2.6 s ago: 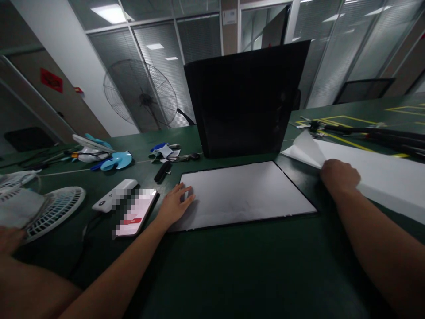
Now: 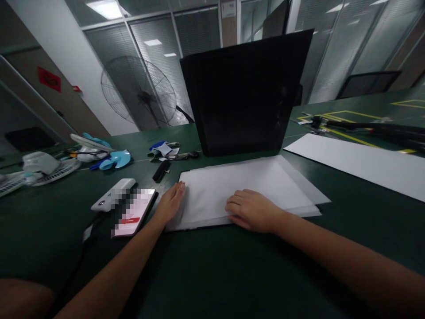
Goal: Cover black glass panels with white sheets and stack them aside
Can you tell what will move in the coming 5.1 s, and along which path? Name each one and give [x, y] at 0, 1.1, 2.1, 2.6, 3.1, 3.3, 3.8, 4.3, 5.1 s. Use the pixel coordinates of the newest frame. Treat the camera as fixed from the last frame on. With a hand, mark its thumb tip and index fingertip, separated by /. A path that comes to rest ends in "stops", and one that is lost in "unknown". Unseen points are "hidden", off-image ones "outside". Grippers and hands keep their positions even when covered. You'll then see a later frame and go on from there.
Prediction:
thin translucent white sheet: [249, 189] [236, 191] [235, 190] [234, 192] [234, 192] [234, 192] hidden hidden hidden
opaque bright white sheet: [362, 163] [362, 163] [362, 163] [365, 165] [379, 179] [332, 182] [235, 187] stops
left hand: [184, 187]/[185, 184] [189, 194]/[189, 187] [190, 194]/[189, 187] [190, 194]/[190, 188] [190, 194]/[190, 188] [189, 194]/[189, 187] [189, 192]/[186, 186] [185, 195]/[187, 186] [185, 195]/[186, 184]
right hand: [232, 218]/[229, 214] [258, 185]/[270, 182] [255, 223]/[239, 194] [312, 166]/[322, 159] [321, 154]/[323, 156] [280, 163]/[283, 166] [228, 219]/[230, 218] [229, 232]/[218, 214] [229, 227]/[222, 211]

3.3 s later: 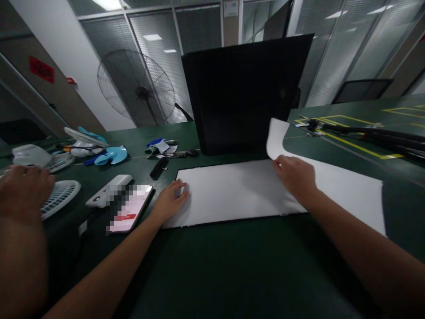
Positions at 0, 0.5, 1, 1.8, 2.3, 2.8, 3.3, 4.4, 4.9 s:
black glass panel: hidden hidden hidden hidden hidden [234, 190] [236, 189] [262, 187] [314, 189]
opaque bright white sheet: [325, 182] [235, 185] [235, 187] [234, 187] [235, 187] [234, 183] [234, 175] [256, 177] [318, 173]
left hand: [187, 192]/[187, 185] [186, 189]/[184, 184] [183, 192]/[184, 184] [182, 193]/[184, 182] [183, 192]/[183, 182] [175, 185]/[183, 184] [176, 189]/[181, 180] [186, 190]/[184, 176] [186, 191]/[188, 182]
right hand: [277, 163]/[279, 166] [225, 217]/[227, 215] [225, 229]/[215, 211] [225, 224]/[219, 208] [225, 224]/[225, 216] [231, 220]/[227, 219] [246, 200]/[240, 200] [287, 189]/[281, 185] unknown

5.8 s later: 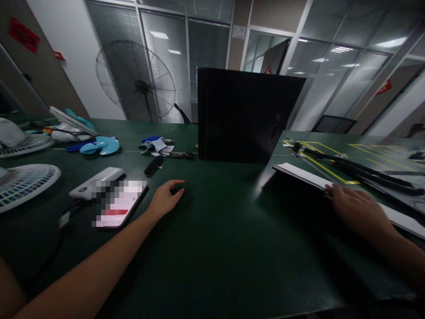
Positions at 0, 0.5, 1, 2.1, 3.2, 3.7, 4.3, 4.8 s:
black glass panel: [325, 204] [328, 181] [316, 181] [222, 193] [228, 195] stops
grayish-white sheet: hidden hidden hidden [306, 194] [242, 195] [226, 193] stops
opaque bright white sheet: [339, 191] hidden hidden [318, 180] stops
left hand: [183, 190]/[184, 182] [182, 190]/[184, 182] [184, 189]/[184, 182] [184, 192]/[183, 186] [189, 196]/[180, 182] [176, 197]/[182, 185] [182, 197]/[181, 185] [183, 197]/[181, 184]
right hand: [331, 199]/[331, 192] [349, 181]/[342, 168] [344, 175]/[342, 172] [270, 179]/[281, 172] [217, 229]/[210, 215] [264, 181]/[266, 179] [274, 180]/[276, 183] [299, 184]/[312, 183]

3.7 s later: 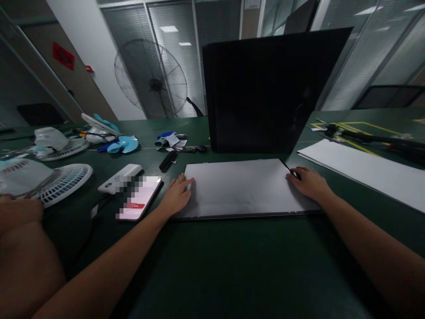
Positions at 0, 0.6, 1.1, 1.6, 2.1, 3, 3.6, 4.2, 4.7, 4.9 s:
thin translucent white sheet: hidden hidden hidden hidden [381, 170] [381, 170] [381, 170] [371, 175] [331, 187] [264, 176]
opaque bright white sheet: [369, 169] [369, 169] [370, 171] [372, 174] [361, 138] [256, 192] [247, 189] [243, 188] stops
left hand: [187, 191]/[194, 179] [193, 191]/[193, 179] [194, 191]/[192, 178] [194, 191]/[192, 179] [194, 191]/[192, 179] [180, 172]/[191, 177] [194, 187]/[192, 178] [192, 186]/[192, 178] [190, 181]/[189, 176] [187, 176]/[189, 175]
right hand: [286, 173]/[290, 170] [299, 171]/[303, 175] [335, 175]/[354, 173] [339, 173]/[348, 170] [371, 167]/[377, 169] [238, 224]/[233, 214] [251, 201]/[243, 190] [331, 175]/[335, 174] [286, 171]/[285, 168] [250, 200]/[246, 194]

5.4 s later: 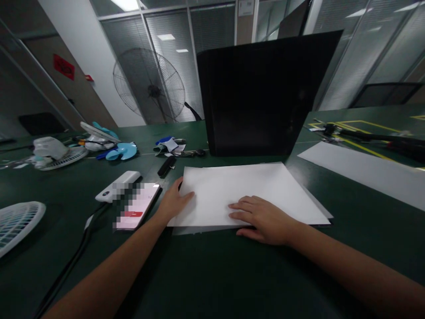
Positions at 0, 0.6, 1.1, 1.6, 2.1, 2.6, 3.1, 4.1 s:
thin translucent white sheet: [369, 172] [381, 175] [395, 189] [295, 192] [254, 193] [247, 194] [246, 193] [247, 185]
left hand: [192, 191]/[184, 178] [194, 193]/[191, 184] [195, 193]/[191, 185] [190, 185]/[192, 186] [191, 192]/[187, 181] [183, 194]/[190, 183] [190, 192]/[191, 184] [180, 182]/[189, 181]
right hand: [240, 235]/[229, 219] [329, 171]/[347, 169] [347, 172]/[347, 174] [259, 190]/[256, 183] [242, 228]/[231, 213] [245, 234]/[232, 210] [242, 234]/[230, 209] [259, 222]/[251, 216]

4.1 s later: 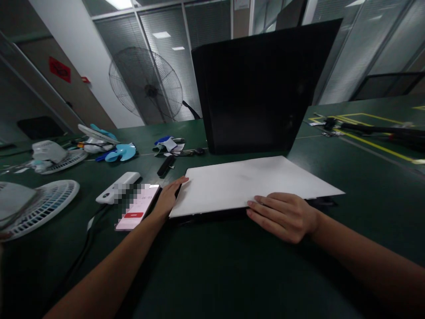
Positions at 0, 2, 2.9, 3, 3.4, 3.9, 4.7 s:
black glass panel: [246, 195] [386, 198] [371, 180] [370, 178] [377, 164] [370, 167] [374, 177]
thin translucent white sheet: [246, 183] [399, 176] [335, 140] [329, 137] [334, 138] [340, 138] [358, 149]
left hand: [180, 182]/[188, 180] [204, 201]/[202, 179] unknown
right hand: [260, 220]/[251, 215] [416, 201]/[404, 187] unknown

